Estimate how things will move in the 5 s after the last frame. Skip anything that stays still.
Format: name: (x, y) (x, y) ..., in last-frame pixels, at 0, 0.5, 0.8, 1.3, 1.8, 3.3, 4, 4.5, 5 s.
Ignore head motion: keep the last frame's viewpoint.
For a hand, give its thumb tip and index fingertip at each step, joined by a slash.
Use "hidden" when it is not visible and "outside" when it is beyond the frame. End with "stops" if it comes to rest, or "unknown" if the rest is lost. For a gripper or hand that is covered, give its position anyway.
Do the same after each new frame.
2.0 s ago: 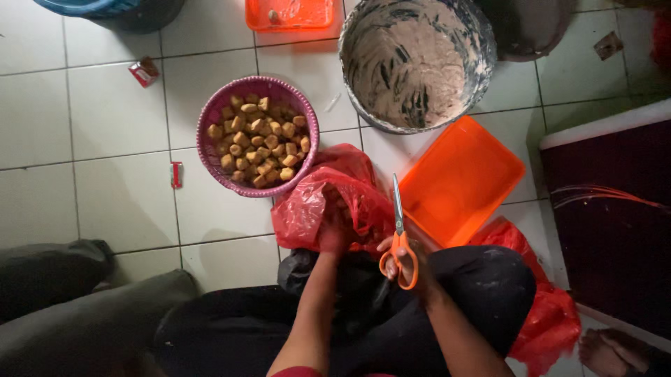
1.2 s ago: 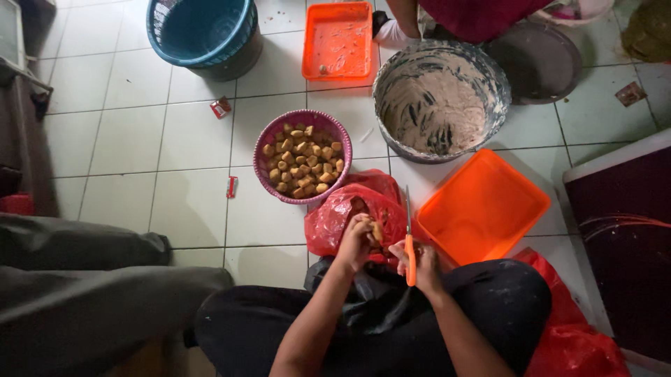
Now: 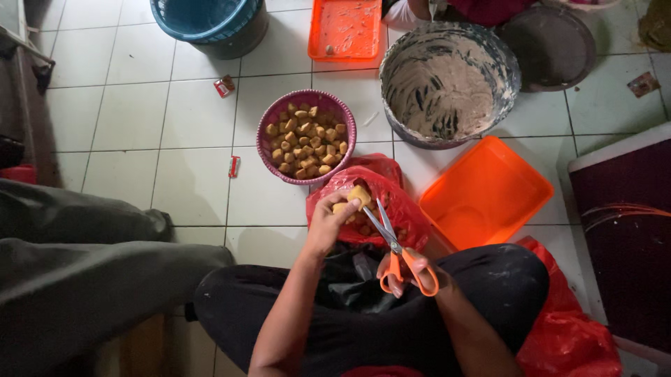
orange-handled scissors: (397, 249) (402, 230) (394, 236) (385, 250) (405, 230) (394, 249) (393, 234) (384, 249) (391, 251)
handful of fried tofu puffs: (354, 200) (355, 189) (346, 184) (345, 201) (326, 151) (363, 210) (351, 199) (342, 190) (369, 217)
left hand: (360, 205)/(363, 201) (354, 194)/(357, 193) (341, 182)/(341, 163) (354, 205)/(342, 179) (330, 156)/(322, 146) (364, 212)/(365, 213) (320, 146)/(327, 137) (333, 186)/(344, 168) (364, 215)/(371, 191)
right hand: (422, 259)/(381, 273) (405, 243)/(386, 246) (402, 248)/(379, 252) (397, 267)/(373, 268) (408, 246)/(389, 243) (417, 261)/(378, 271) (396, 246)/(380, 249) (392, 265)/(371, 270) (414, 263)/(377, 271)

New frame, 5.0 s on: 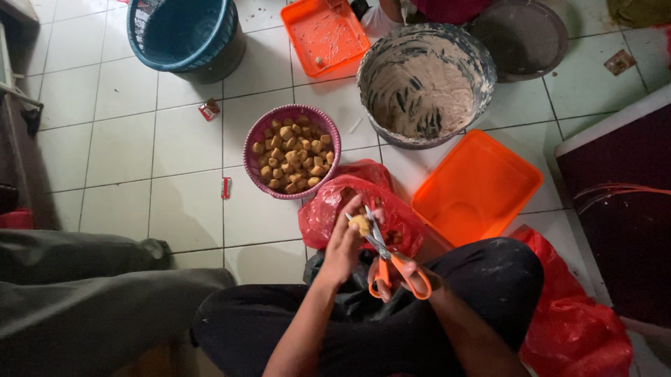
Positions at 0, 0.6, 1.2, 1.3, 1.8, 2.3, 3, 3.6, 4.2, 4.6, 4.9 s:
orange-handled scissors: (386, 256) (415, 238) (414, 247) (416, 244) (404, 238) (397, 231) (383, 257) (388, 245) (390, 252) (383, 262) (387, 263)
handful of fried tofu puffs: hidden hidden hidden hidden hidden (371, 235) (339, 197) (352, 212) (348, 194) (349, 197) (356, 209)
left hand: (355, 223)/(359, 199) (347, 210)/(354, 201) (397, 242)/(384, 209) (390, 239)/(380, 212) (361, 215)/(357, 208) (376, 232)/(379, 222) (329, 200)/(344, 193) (343, 207)/(352, 208) (337, 195)/(348, 183) (340, 198)/(352, 193) (351, 209)/(360, 202)
right hand: (408, 266)/(374, 277) (422, 251)/(402, 252) (416, 261)/(401, 266) (417, 256)/(403, 262) (400, 249)/(392, 252) (385, 243)/(388, 251) (405, 271)/(371, 277) (386, 260)/(379, 263) (379, 277)/(375, 270) (394, 278)/(371, 286) (402, 280)/(374, 285)

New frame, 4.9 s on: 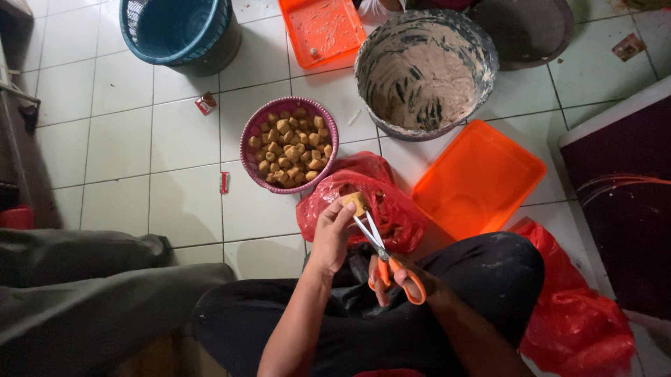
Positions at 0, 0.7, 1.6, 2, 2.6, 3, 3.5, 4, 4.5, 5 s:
orange-handled scissors: (385, 258) (383, 255) (409, 252) (403, 245) (416, 224) (397, 242) (392, 246) (395, 225) (401, 228) (385, 253)
handful of fried tofu puffs: (353, 203) (362, 226) hidden hidden hidden hidden hidden hidden hidden hidden
handful of fried tofu puffs: hidden hidden hidden hidden (374, 233) (347, 200) (357, 221) (355, 210) (359, 206) (349, 199)
left hand: (349, 203)/(358, 196) (360, 226)/(366, 223) (385, 227)/(362, 197) (376, 225)/(371, 218) (383, 233)/(384, 224) (338, 200)/(345, 196) (360, 215)/(359, 212) (359, 199)/(365, 200) (352, 209)/(360, 209) (343, 201)/(350, 202)
right hand: (400, 275)/(373, 279) (381, 277)/(377, 279) (405, 269)/(394, 273) (398, 262)/(391, 266) (391, 237)/(396, 237) (418, 259)/(385, 266) (408, 265)/(380, 275) (380, 237)/(381, 240) (402, 242)/(379, 239) (410, 265)/(371, 281)

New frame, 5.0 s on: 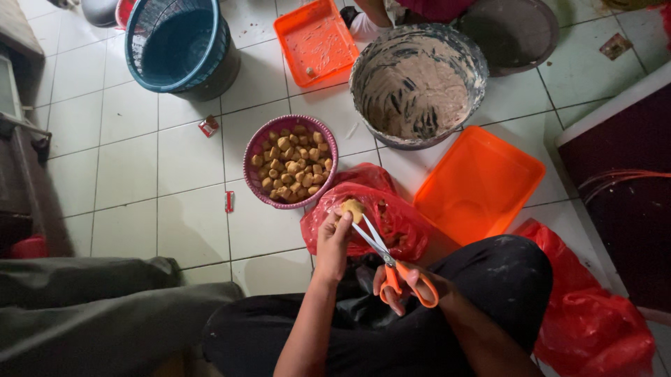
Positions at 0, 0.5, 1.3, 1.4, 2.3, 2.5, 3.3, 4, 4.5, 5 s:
orange-handled scissors: (390, 262) (393, 264) (382, 262) (385, 263) (379, 275) (384, 263) (415, 254) (400, 246) (389, 261) (390, 260)
handful of fried tofu puffs: (351, 210) (353, 222) (333, 204) (342, 208) (343, 233) (314, 198) hidden hidden hidden hidden
handful of fried tofu puffs: hidden hidden hidden hidden hidden hidden hidden (355, 220) (337, 221) (360, 243)
left hand: (346, 213)/(353, 213) (353, 227)/(359, 222) (324, 201)/(330, 181) (333, 203)/(339, 183) (338, 231)/(339, 207) (311, 194)/(306, 179) (346, 216)/(342, 220) (355, 210)/(361, 208) (325, 211)/(338, 200) (359, 233)/(367, 227)
right hand: (416, 273)/(378, 291) (424, 276)/(385, 299) (399, 276)/(368, 289) (406, 273)/(368, 290) (377, 294)/(373, 298) (384, 282)/(376, 288) (414, 265)/(399, 274) (400, 258)/(388, 267) (412, 270)/(380, 292) (406, 276)/(384, 289)

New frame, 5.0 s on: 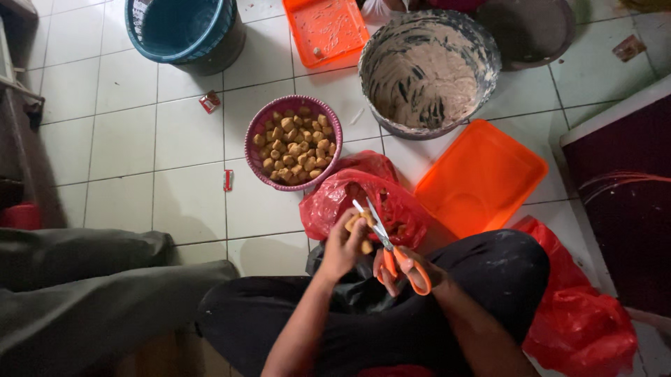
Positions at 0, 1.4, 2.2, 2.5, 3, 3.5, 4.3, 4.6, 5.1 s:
orange-handled scissors: (389, 247) (388, 248) (397, 233) (385, 242) (388, 246) (410, 229) (394, 242) (390, 241) (391, 236)
handful of fried tofu puffs: (360, 229) (346, 191) (340, 185) (341, 186) (356, 204) hidden hidden hidden hidden
left hand: (359, 219)/(368, 214) (337, 193)/(349, 195) (339, 190)/(345, 193) (331, 184)/(341, 173) (352, 204)/(360, 199) (312, 179)/(298, 170) (394, 236)/(386, 228) (385, 233)/(379, 229) (343, 175)/(356, 180)
right hand: (404, 264)/(380, 275) (399, 268)/(373, 276) (396, 248)/(383, 257) (396, 257)/(373, 269) (405, 258)/(374, 275) (409, 243)/(393, 250) (388, 255)/(385, 264) (383, 254)/(382, 263) (400, 245)/(366, 265)

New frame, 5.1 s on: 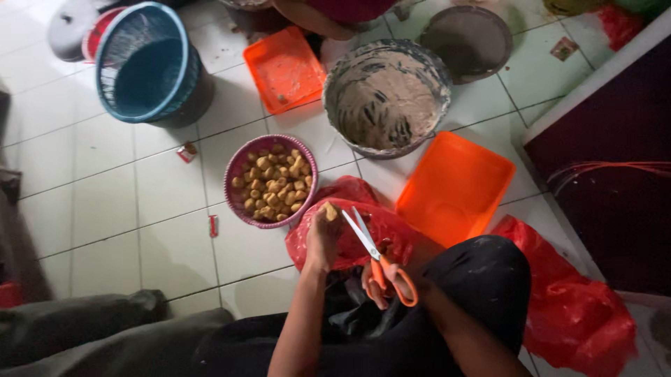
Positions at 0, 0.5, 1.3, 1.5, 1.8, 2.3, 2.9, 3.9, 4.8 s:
orange-handled scissors: (377, 258) (376, 267) (372, 268) (374, 270) (377, 270) (383, 272) (398, 258) (397, 266) (387, 253)
handful of fried tofu puffs: (330, 212) (331, 216) (318, 208) (330, 216) (342, 237) (338, 244) hidden hidden hidden
left hand: (322, 205)/(336, 207) (320, 217)/(336, 206) (309, 212)/(307, 197) (320, 219)/(323, 203) (342, 237)/(337, 217) (338, 243)/(329, 221) (356, 250)/(358, 246) (375, 243)/(369, 237) (379, 242)/(376, 238)
right hand: (387, 265)/(358, 290) (394, 279)/(368, 300) (386, 284)/(369, 297) (391, 286)/(369, 301) (398, 283)/(373, 303) (383, 295)/(382, 298) (403, 277)/(390, 287) (397, 281)/(391, 294) (388, 266)/(381, 276)

